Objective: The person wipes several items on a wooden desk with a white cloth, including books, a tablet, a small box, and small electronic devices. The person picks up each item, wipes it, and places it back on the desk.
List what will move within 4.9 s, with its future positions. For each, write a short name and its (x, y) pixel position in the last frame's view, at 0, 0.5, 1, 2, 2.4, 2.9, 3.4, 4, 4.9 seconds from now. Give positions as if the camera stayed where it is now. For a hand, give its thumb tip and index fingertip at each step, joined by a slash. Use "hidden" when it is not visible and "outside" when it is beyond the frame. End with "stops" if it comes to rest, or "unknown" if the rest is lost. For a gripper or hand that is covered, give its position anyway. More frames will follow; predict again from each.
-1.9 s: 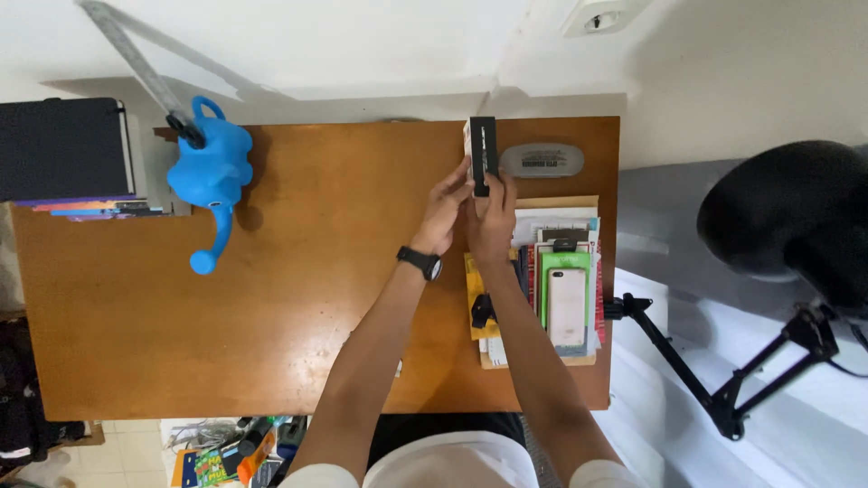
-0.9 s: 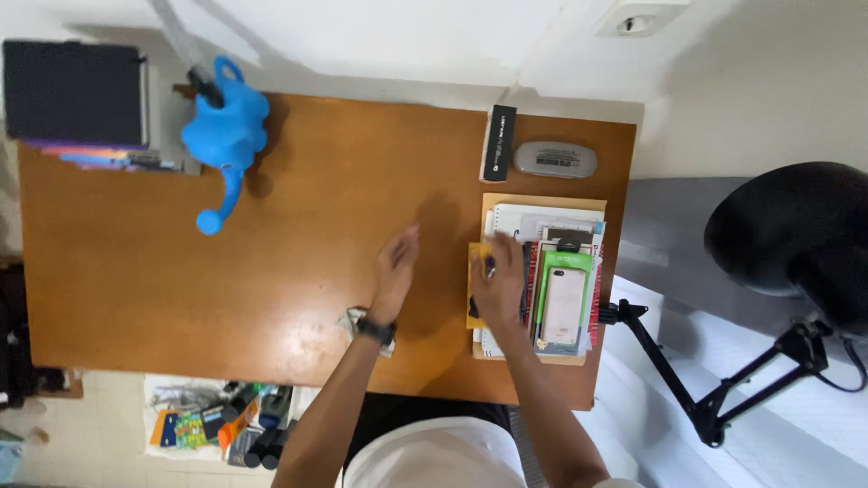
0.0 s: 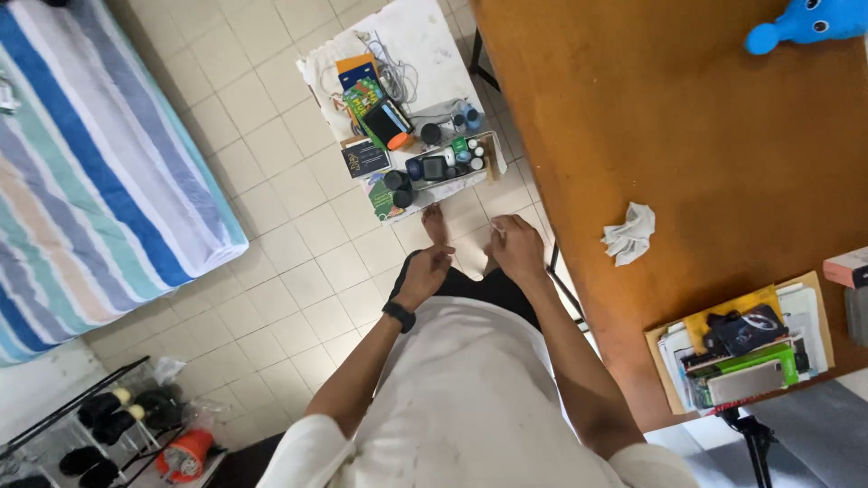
white cloth: (629, 235) (629, 235) (629, 235) (629, 235) (629, 235) (639, 225) (572, 240) (677, 255) (740, 257)
blue-capped oval container: (414, 168) (414, 168) (414, 168) (411, 155) (434, 190) (501, 232) (584, 264) (723, 317) (774, 257)
left hand: (448, 260)/(454, 252) (427, 251)/(433, 241) (425, 250)/(431, 243) (413, 251)/(419, 242) (407, 202)/(409, 194) (515, 205)/(522, 219) (634, 237)/(631, 249) (801, 294)/(770, 315) (858, 252)/(833, 268)
right hand: (495, 231)/(492, 222) (474, 183)/(477, 175) (423, 171)/(428, 167) (406, 150)/(407, 146) (424, 201)/(432, 170) (620, 215)/(634, 214) (626, 278)/(634, 254) (760, 314)/(771, 299) outside

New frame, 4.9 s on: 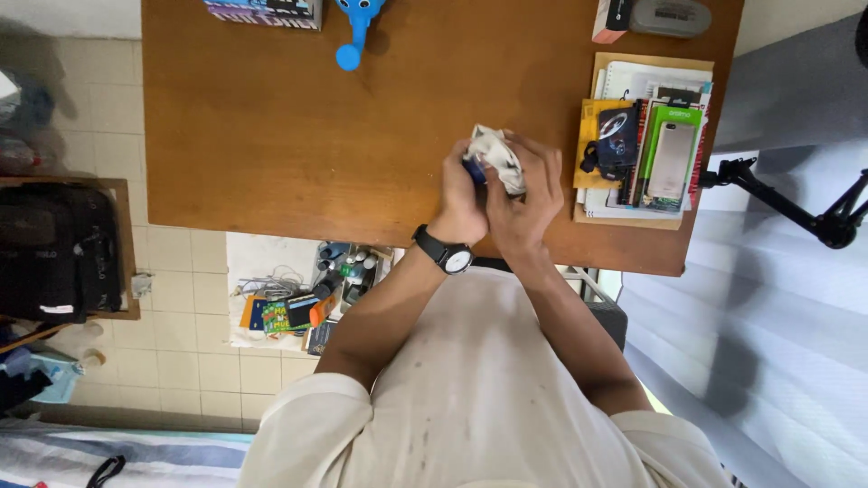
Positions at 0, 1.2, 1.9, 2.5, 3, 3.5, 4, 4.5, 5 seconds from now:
white cloth: (496, 157) (510, 180) (519, 171) (511, 155) (519, 185) (498, 195) (477, 191) (471, 186) (468, 189)
blue-capped oval container: (473, 169) hidden hidden hidden (524, 175) (492, 179) (465, 185) (456, 154) (446, 94)
left hand: (490, 120)/(496, 141) (530, 161)/(544, 168) (544, 146)/(569, 149) (518, 138)/(534, 143) (537, 177)/(514, 146) (485, 179)/(491, 166) (449, 176)/(465, 180) (446, 143)/(444, 144) (434, 82)/(446, 88)
right hand: (483, 159)/(503, 143) (535, 199)/(534, 170) (556, 190)/(549, 168) (532, 177)/(538, 142) (548, 148)/(531, 153) (499, 197)/(493, 161) (483, 202)/(480, 167) (461, 188)/(469, 161) (442, 118)/(452, 69)

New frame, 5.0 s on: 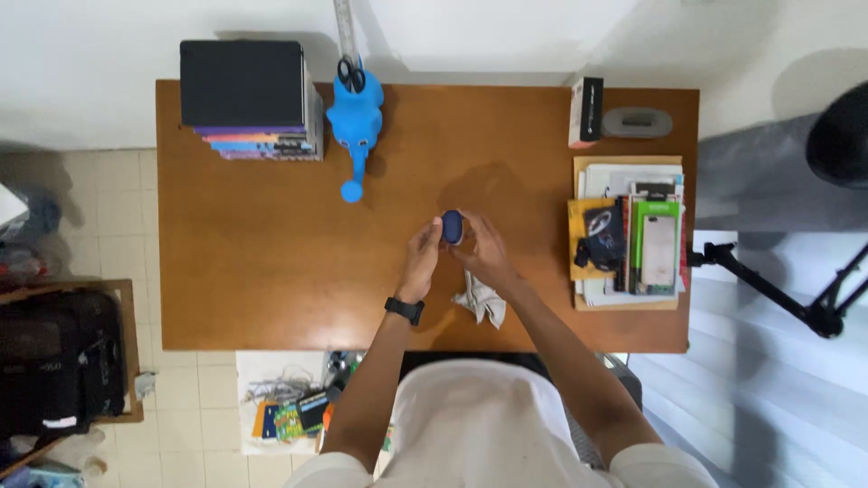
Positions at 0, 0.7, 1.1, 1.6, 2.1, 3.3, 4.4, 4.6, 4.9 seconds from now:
blue-capped oval container: (452, 226) (433, 140) stops
dark green square case: hidden hidden hidden hidden hidden (351, 405) (357, 419) (353, 434) (383, 434)
left hand: (440, 220)/(450, 219) (429, 150)/(423, 134) (428, 142)/(421, 126) (423, 156)/(412, 143) (417, 343)/(417, 338) (375, 417)/(386, 402) (359, 435)/(371, 417) (366, 439)/(376, 421) (362, 426)/(364, 414)
right hand: (449, 246)/(454, 205) (433, 156)/(438, 125) (429, 147)/(434, 121) (444, 171)/(455, 141) (469, 343)/(457, 337) (365, 409)/(357, 410) (365, 416)/(346, 418) (370, 433)/(341, 430) (389, 452)/(363, 438)

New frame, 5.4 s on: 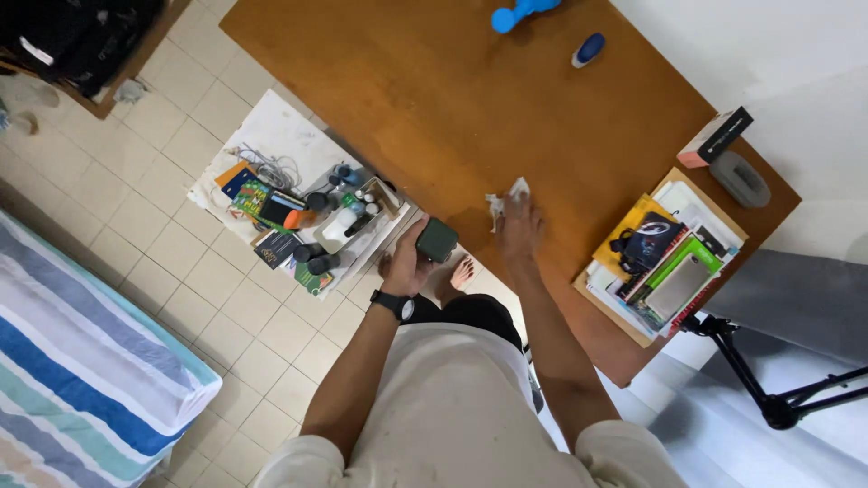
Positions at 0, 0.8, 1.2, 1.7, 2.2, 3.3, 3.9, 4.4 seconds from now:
white cloth: (507, 202) (531, 200) (566, 159) (571, 148) (595, 179) (633, 187) (646, 191) (644, 175)
dark green square case: (437, 240) (529, 230) (559, 190) (567, 143) (600, 171) (647, 195) (664, 214) (659, 193)
left hand: (428, 215)/(436, 221) (538, 197)/(542, 208) (560, 161)/(553, 177) (586, 104)/(573, 119) (620, 165)/(613, 151) (671, 198)/(653, 181) (673, 239)/(652, 204) (665, 203)/(644, 201)
right hand: (500, 216)/(506, 194) (561, 207)/(560, 204) (605, 171)/(591, 169) (571, 172)/(591, 149) (629, 180)/(639, 169) (666, 204)/(696, 187) (695, 199)/(678, 196) (690, 191)/(679, 185)

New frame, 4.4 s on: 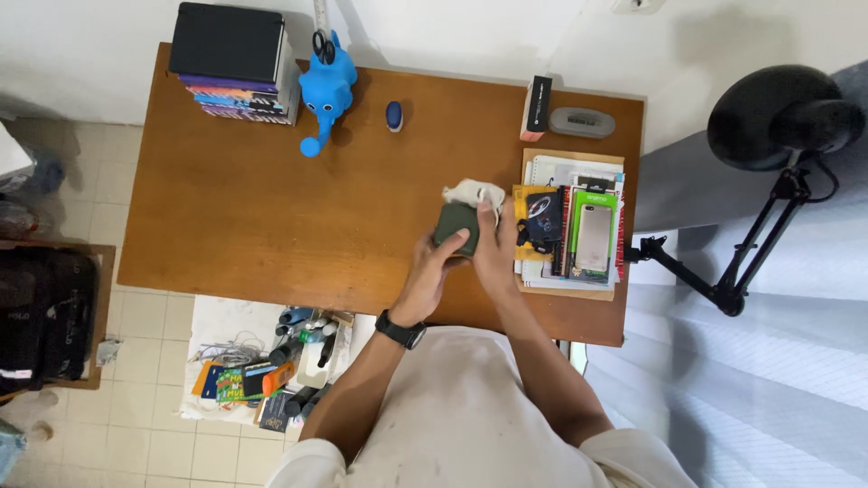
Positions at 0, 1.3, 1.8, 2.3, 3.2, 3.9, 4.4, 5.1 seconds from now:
white cloth: (475, 194) (404, 209) (411, 234) (382, 251) stops
dark green square case: (457, 228) (367, 210) (372, 196) (415, 174) (424, 122) (414, 122) stops
left hand: (469, 229)/(463, 231) (370, 207)/(371, 205) (380, 206)/(346, 185) (418, 168)/(400, 142) (424, 126)/(408, 125) (406, 162)/(392, 152) (333, 332)/(332, 324) (306, 383)/(309, 378)
right hand: (487, 204)/(481, 201) (381, 226)/(385, 223) (409, 221)/(411, 229) (418, 201)/(426, 142) (420, 130)/(435, 98) (415, 140)/(437, 111) (320, 305)/(311, 297) (307, 369)/(301, 363)

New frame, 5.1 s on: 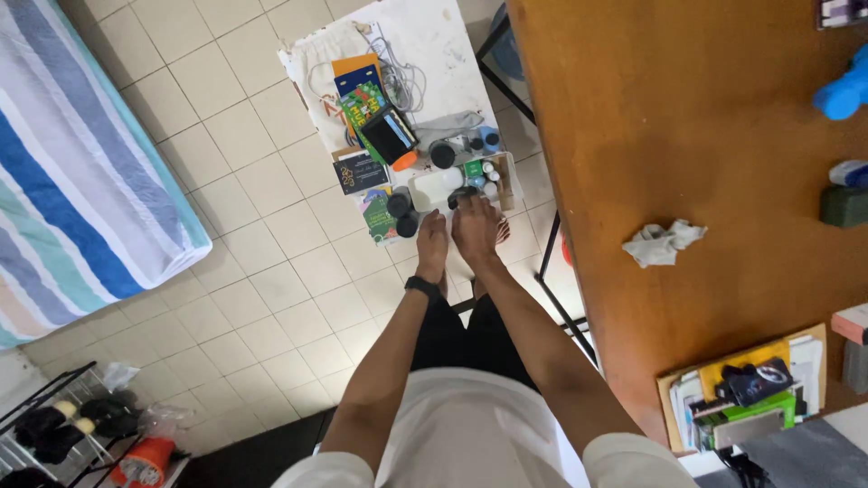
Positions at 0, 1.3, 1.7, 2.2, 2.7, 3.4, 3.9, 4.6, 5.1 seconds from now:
white cloth: (662, 243) (662, 243) (662, 243) (662, 243) (662, 243) (704, 318) (819, 379) (838, 349) outside
small white container: hidden hidden hidden hidden (530, 244) (690, 334) (844, 421) outside outside
left hand: (437, 215)/(434, 207) (425, 205)/(431, 204) (426, 205)/(429, 206) (421, 205)/(422, 198) (524, 217)/(541, 220) (700, 284)/(701, 287) outside/(842, 422) outside outside
right hand: (458, 211)/(460, 200) (439, 180)/(439, 183) (438, 182)/(437, 181) (426, 198)/(431, 181) (518, 271)/(548, 236) (714, 341)/(738, 334) outside/(856, 403) outside outside

